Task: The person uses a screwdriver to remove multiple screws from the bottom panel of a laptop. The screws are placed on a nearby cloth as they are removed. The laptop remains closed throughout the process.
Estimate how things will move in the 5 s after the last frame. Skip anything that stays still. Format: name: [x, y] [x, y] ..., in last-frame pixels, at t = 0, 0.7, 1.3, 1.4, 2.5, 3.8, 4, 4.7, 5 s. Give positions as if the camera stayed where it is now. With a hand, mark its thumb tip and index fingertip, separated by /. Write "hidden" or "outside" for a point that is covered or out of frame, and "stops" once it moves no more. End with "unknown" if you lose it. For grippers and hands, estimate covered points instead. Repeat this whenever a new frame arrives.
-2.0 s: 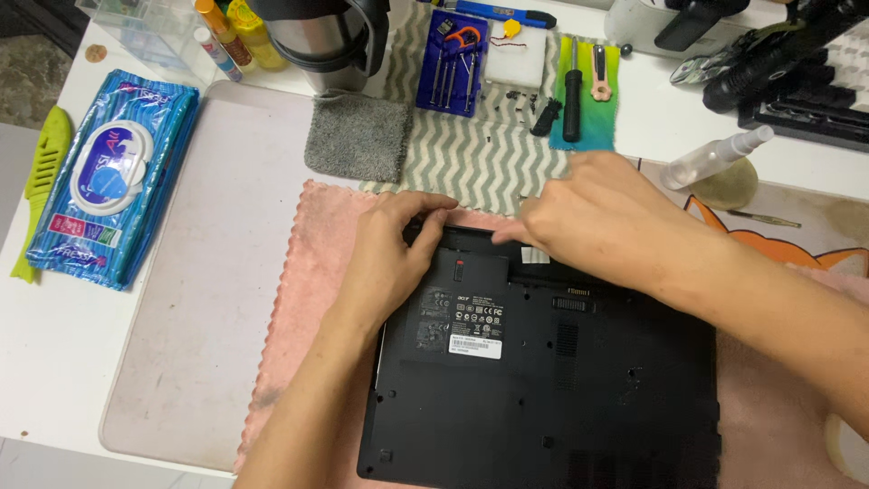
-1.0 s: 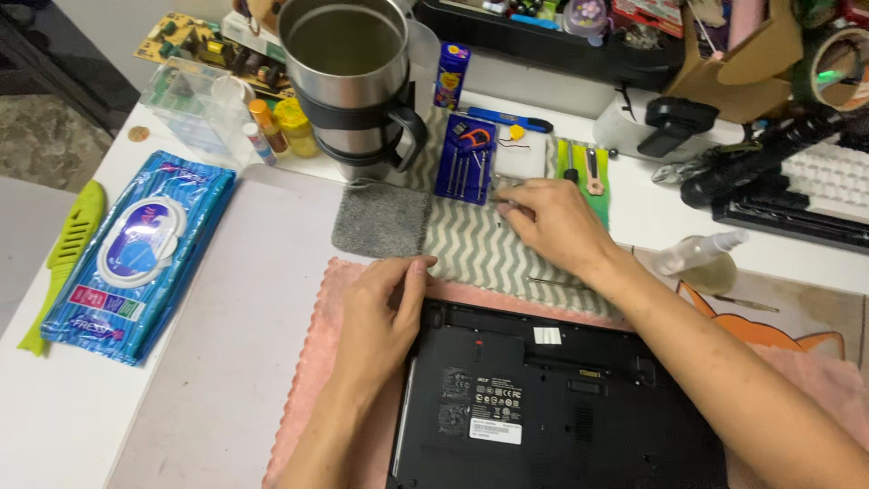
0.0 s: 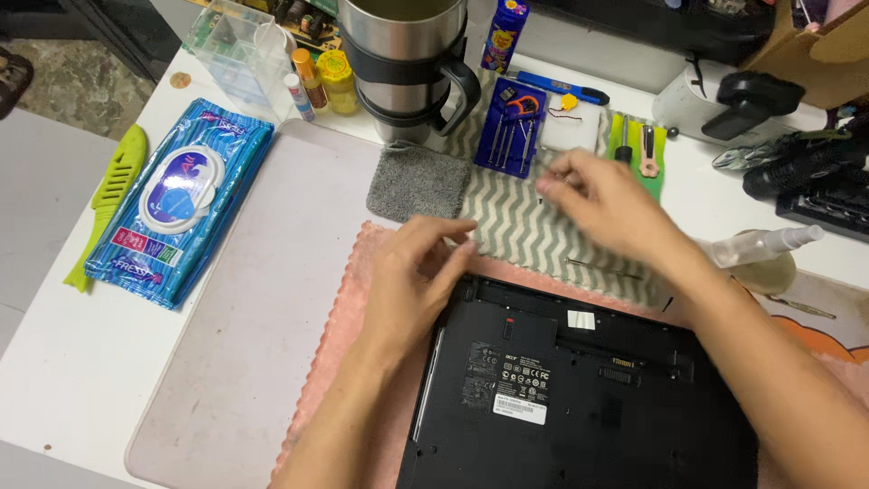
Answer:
small silver precision screwdriver: [551, 174] [517, 254] [558, 233] [575, 241] [583, 267] [565, 268] stops
left hand: [475, 245]/[477, 227] [494, 266]/[501, 268] [502, 269]/[509, 264] [501, 269]/[511, 262] [507, 285]/[514, 278] [506, 284]/[512, 276] [506, 283]/[512, 274] [507, 281]/[510, 274] [515, 294]/[511, 276]
right hand: [547, 200]/[546, 190] [502, 263]/[506, 272] [565, 259]/[542, 224] [578, 249]/[559, 227] [551, 280]/[560, 263] [546, 273]/[566, 216] [542, 278]/[552, 242] [549, 281]/[584, 260] [545, 279]/[577, 256]

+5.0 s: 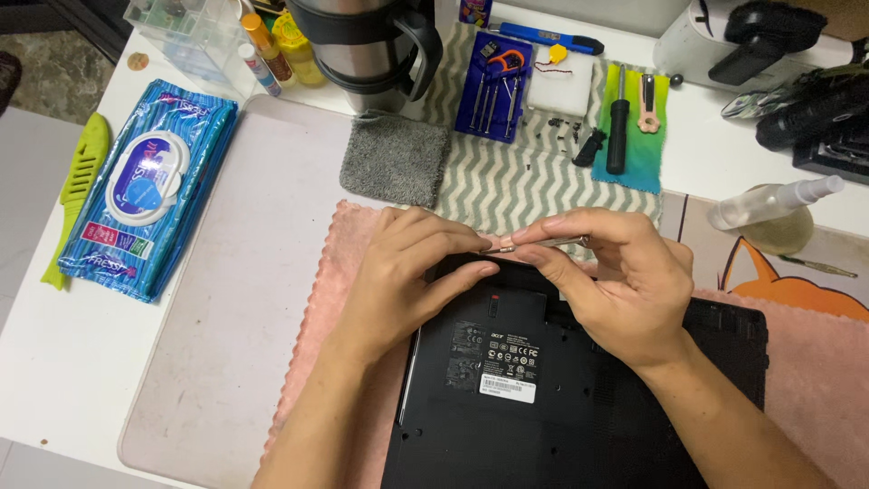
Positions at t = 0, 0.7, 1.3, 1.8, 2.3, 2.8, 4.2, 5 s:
small silver precision screwdriver: [539, 244] [501, 240] [458, 236] [465, 243] [472, 249] [477, 248] hidden [451, 238]
left hand: [493, 270]/[488, 251] [430, 217]/[445, 199] [450, 240]/[468, 217] [444, 245]/[473, 219] [450, 239]/[479, 217] [448, 243]/[460, 251] [465, 242]/[483, 231] [400, 216]/[407, 201]
right hand: [522, 254]/[555, 226] [485, 250]/[490, 214] [479, 251]/[468, 226] [475, 254]/[440, 233] [487, 242]/[462, 204] [486, 241]/[466, 201] [590, 133]/[582, 132] [441, 251]/[431, 241]

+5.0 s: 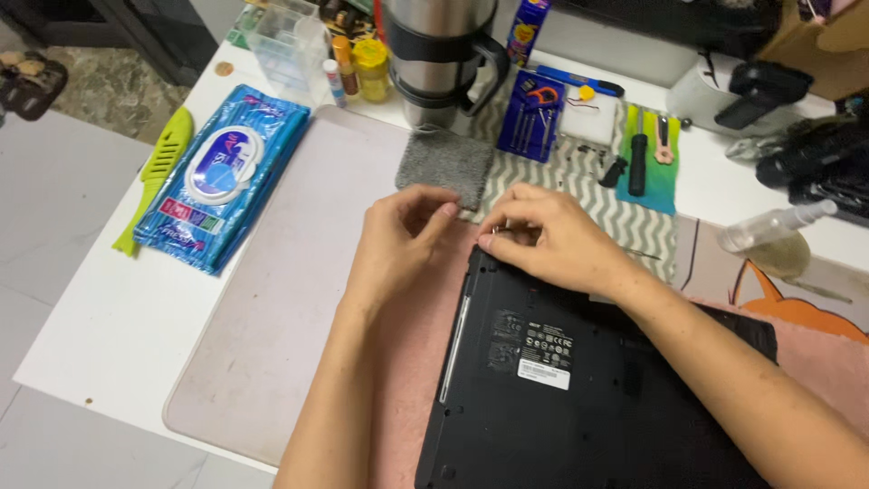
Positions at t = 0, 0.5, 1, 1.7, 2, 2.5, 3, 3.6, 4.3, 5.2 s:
small silver precision screwdriver: [500, 231] [496, 229] [521, 174] [496, 221] [497, 223] [491, 223] [499, 216] [487, 231] [496, 224] [597, 144]
left hand: [455, 208]/[461, 198] [459, 248]/[474, 226] [466, 262]/[475, 228] [468, 257]/[470, 212] [468, 260]/[470, 210] [459, 252]/[477, 209] [453, 233]/[464, 205] [378, 180]/[386, 163] [424, 194]/[440, 190] [435, 197]/[448, 186]
right hand: [489, 241]/[481, 233] [477, 246]/[477, 239] [504, 184]/[488, 189] [486, 215]/[483, 225] [490, 216]/[482, 225] [503, 211]/[501, 196] [482, 225]/[499, 194] [490, 226]/[479, 195] [481, 229]/[485, 224] [599, 153]/[597, 145]

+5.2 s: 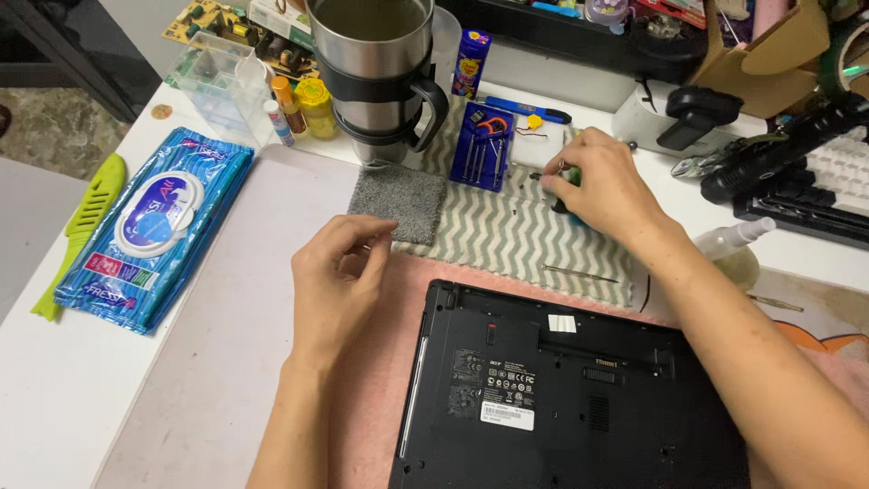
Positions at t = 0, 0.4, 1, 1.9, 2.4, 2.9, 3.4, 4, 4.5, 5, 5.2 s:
small silver precision screwdriver: [547, 173] [538, 176] [520, 205] [477, 277] [461, 291] [450, 292] hidden hidden [543, 171] [518, 173] [514, 174]
left hand: [384, 237]/[396, 226] [386, 237]/[399, 226] [387, 243]/[404, 230] [378, 244]/[396, 225] [382, 246]/[400, 226] [386, 247]/[401, 232] [393, 249]/[409, 234] [398, 254]/[415, 237] [403, 252]/[417, 233] stops
right hand: [550, 181]/[548, 173] [543, 176]/[544, 176] [471, 303]/[473, 287] [471, 291]/[453, 270] [456, 296]/[451, 295] [439, 312]/[448, 300] [467, 292]/[455, 302] [474, 295]/[477, 316] [553, 168]/[548, 163] [528, 181]/[525, 180] [523, 179]/[523, 182]

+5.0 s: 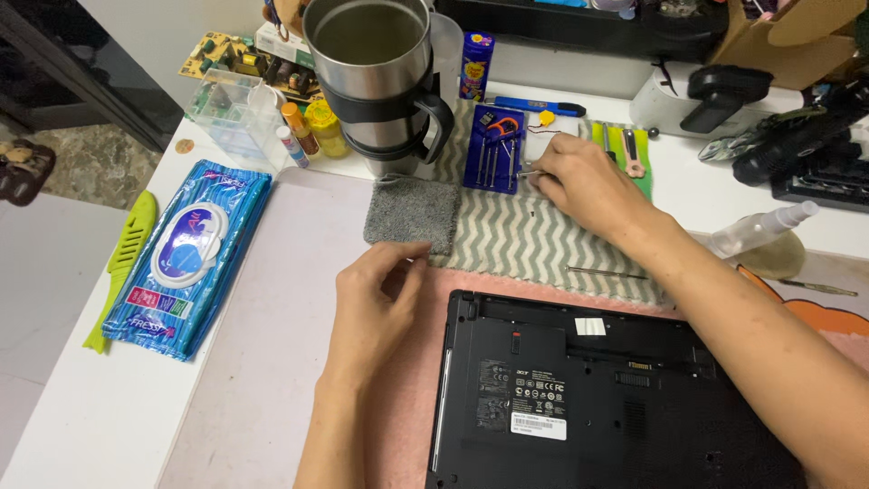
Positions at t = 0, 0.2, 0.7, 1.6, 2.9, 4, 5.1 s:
small silver precision screwdriver: [532, 173] [528, 175] [527, 175] [484, 488] outside hidden hidden
left hand: [420, 263]/[432, 247] [422, 264]/[434, 248] [400, 253]/[412, 238] [464, 473]/[478, 443] outside outside outside
right hand: [543, 181]/[539, 180] [538, 179]/[538, 181] [533, 190]/[542, 175] [486, 478]/[481, 479] outside outside outside

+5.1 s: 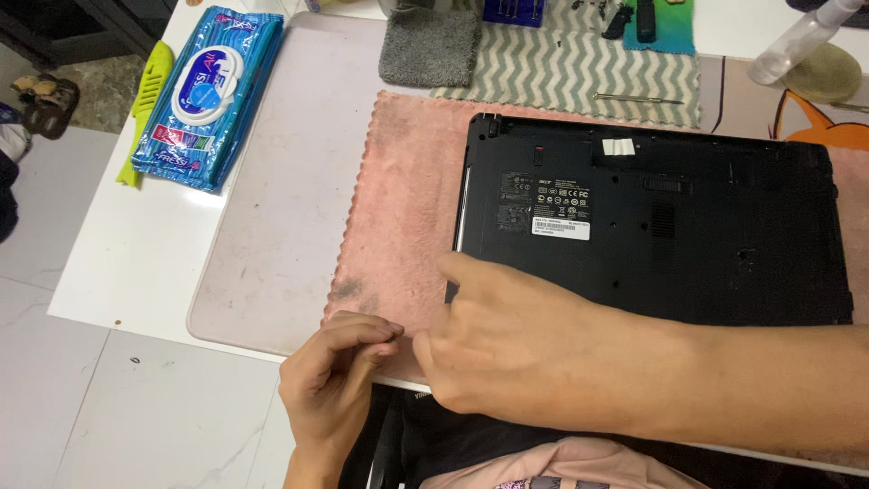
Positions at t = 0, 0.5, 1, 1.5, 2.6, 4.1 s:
left hand: [386, 336]/[384, 343] [415, 342]/[417, 340] [599, 385]/[594, 375] [643, 381]/[637, 382] [622, 387]/[601, 366] [606, 404]/[603, 385]
right hand: [450, 344]/[476, 363] [494, 344]/[504, 360] [664, 379]/[670, 377] [755, 325]/[697, 375] [667, 347]/[706, 406] [633, 374]/[688, 413]

